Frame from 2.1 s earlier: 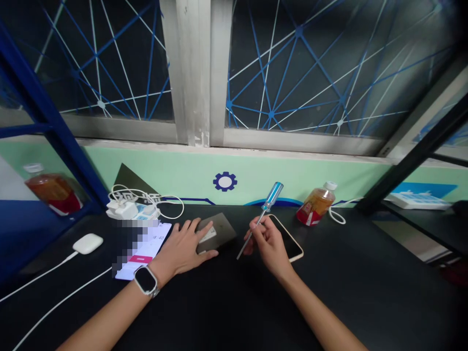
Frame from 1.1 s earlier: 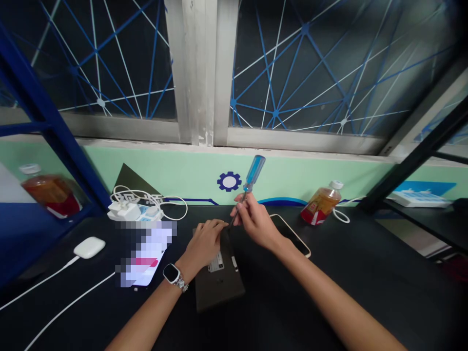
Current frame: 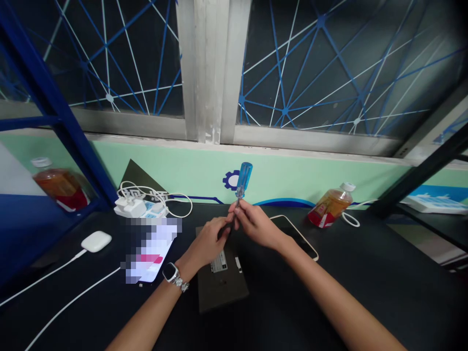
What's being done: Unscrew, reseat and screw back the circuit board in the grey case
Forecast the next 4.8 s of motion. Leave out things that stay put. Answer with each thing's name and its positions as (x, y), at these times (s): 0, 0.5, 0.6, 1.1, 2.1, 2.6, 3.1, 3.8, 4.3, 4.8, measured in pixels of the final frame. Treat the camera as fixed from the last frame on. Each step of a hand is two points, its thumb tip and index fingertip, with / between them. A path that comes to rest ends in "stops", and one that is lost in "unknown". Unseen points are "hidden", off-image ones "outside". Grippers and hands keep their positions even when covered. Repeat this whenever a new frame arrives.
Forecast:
left hand: (229, 228)/(238, 219) (232, 227)/(238, 222) (233, 226)/(236, 224) (238, 226)/(243, 224) (235, 226)/(241, 223) (236, 225)/(239, 231) (233, 226)/(237, 224) (235, 229)/(242, 226) (230, 230)/(234, 218) (217, 230)/(230, 224)
right hand: (235, 210)/(229, 211) (233, 212)/(225, 209) (233, 213)/(228, 208) (230, 215)/(233, 213) (232, 214)/(236, 212) (227, 218)/(225, 213) (232, 213)/(229, 211) (231, 215)/(236, 218) (230, 216)/(222, 213) (230, 213)/(233, 214)

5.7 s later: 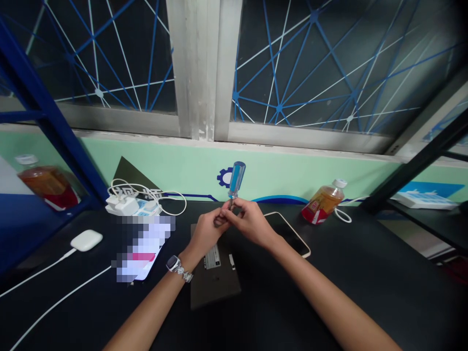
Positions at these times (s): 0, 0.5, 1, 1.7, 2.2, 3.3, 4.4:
blue-handled screwdriver: (233, 195) (227, 193) (230, 191) (268, 220) (265, 224) (261, 224) (249, 232)
grey case with circuit board: (214, 265) (214, 265) (214, 265) (214, 265) (214, 265) (214, 265) (222, 258)
left hand: (232, 221)/(230, 221) (228, 223)/(230, 219) (224, 222)/(229, 218) (216, 244)/(219, 240) (218, 243)/(220, 244) unknown
right hand: (225, 212)/(223, 213) (225, 209)/(223, 209) (226, 213)/(228, 215) (247, 227)/(258, 224) (244, 230)/(254, 228) (249, 226)/(252, 230) (240, 246)/(245, 245)

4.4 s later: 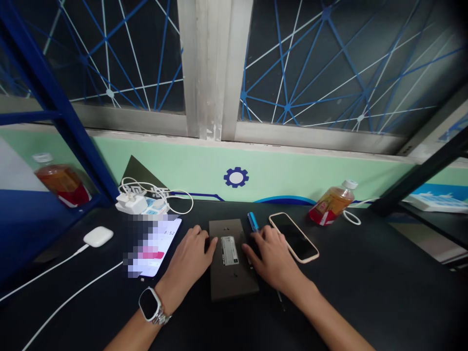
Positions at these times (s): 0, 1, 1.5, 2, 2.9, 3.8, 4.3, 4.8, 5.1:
blue-handled screwdriver: (257, 232) (259, 240) (259, 240) (259, 240) (263, 254) (245, 191) (240, 194) (241, 197) (238, 192)
grey case with circuit board: (231, 257) (232, 261) (218, 259) (229, 265) (228, 273) (228, 282) stops
grey metal case cover: hidden (232, 257) (242, 251) (241, 204) (220, 213) stops
left hand: (216, 237)/(211, 244) (214, 227)/(215, 226) (214, 224)/(215, 223) (221, 237)/(217, 237) (217, 230)/(214, 226) (232, 228)/(239, 221) (233, 228)/(238, 225) (233, 230)/(236, 229) (231, 227)/(234, 227)
right hand: (249, 245)/(254, 244) (252, 252)/(251, 237) (252, 240)/(254, 250) (253, 221)/(258, 225) (253, 233)/(266, 237) (238, 194)/(239, 189) (233, 199)/(234, 195) (235, 202)/(234, 202) (229, 197)/(240, 197)

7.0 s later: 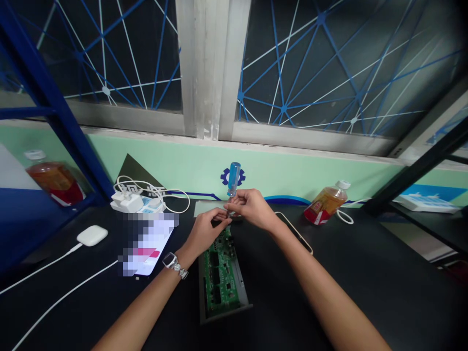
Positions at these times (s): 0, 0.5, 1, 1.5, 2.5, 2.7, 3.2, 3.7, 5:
blue-handled screwdriver: (232, 192) (231, 192) (230, 194) (231, 193) (231, 196) (232, 194) (230, 194) (230, 193) (267, 222)
left hand: (231, 220)/(231, 218) (229, 220)/(232, 220) (231, 219)/(233, 218) (229, 220)/(234, 217) (231, 221)/(233, 223) (233, 222)/(234, 223) (229, 221)/(232, 221) (229, 222)/(233, 220) (216, 241)/(219, 241)
right hand: (223, 207)/(230, 208) (225, 209)/(229, 207) (226, 211)/(224, 210) (228, 208)/(228, 209) (224, 213)/(222, 213) (223, 211)/(225, 211) (225, 214)/(221, 210) (227, 211)/(225, 211) (253, 225)/(258, 225)

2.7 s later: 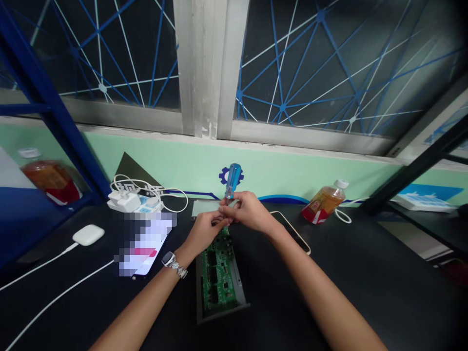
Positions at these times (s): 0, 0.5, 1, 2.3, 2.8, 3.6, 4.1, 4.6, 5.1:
blue-handled screwdriver: (230, 193) (228, 193) (228, 192) (265, 221) (265, 224) (272, 223) (270, 222) (246, 192) (225, 194)
grey case with circuit board: (220, 275) (220, 275) (220, 275) (220, 275) (220, 275) (220, 275) (220, 275) (233, 274) (234, 276)
small screw: hidden hidden hidden (217, 237) (218, 234) hidden hidden (182, 243) (182, 243)
left hand: (231, 221)/(232, 222) (227, 220)/(230, 221) (227, 221)/(231, 219) (213, 241)/(216, 241) (214, 237)/(216, 235) (188, 229)/(190, 231) (187, 234)/(194, 228) (213, 242)/(223, 231) (215, 242)/(220, 229)
right hand: (221, 210)/(223, 210) (223, 213)/(219, 209) (225, 210)/(223, 210) (251, 224)/(256, 224) (252, 225)/(257, 226) (257, 221)/(260, 223) (254, 223)/(256, 226) (229, 211)/(232, 214) (217, 212)/(220, 217)

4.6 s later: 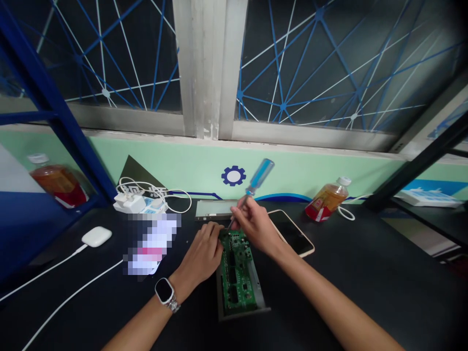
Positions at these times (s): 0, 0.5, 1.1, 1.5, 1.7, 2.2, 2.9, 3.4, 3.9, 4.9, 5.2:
blue-handled screwdriver: (249, 192) (229, 195) (227, 196) (226, 194) (225, 194) (225, 193) (228, 195) (225, 196) (224, 193) (225, 194) (223, 198)
left hand: (218, 241)/(227, 230) (220, 241)/(224, 229) (222, 230)/(227, 222) (224, 223)/(231, 220) (225, 225)/(230, 220) (225, 236)/(229, 222) (226, 222)/(231, 218) (228, 221)/(229, 216) (229, 222)/(233, 219) (223, 222)/(229, 218) (226, 223)/(228, 223)
right hand: (233, 211)/(236, 213) (221, 212)/(225, 217) (221, 214)/(221, 217) (218, 198)/(231, 202) (216, 198)/(233, 202) (219, 197)/(228, 201) (219, 207)/(227, 208) (219, 207)/(217, 212) (221, 209)/(222, 211) (222, 211)/(225, 210) (218, 216)/(214, 215)

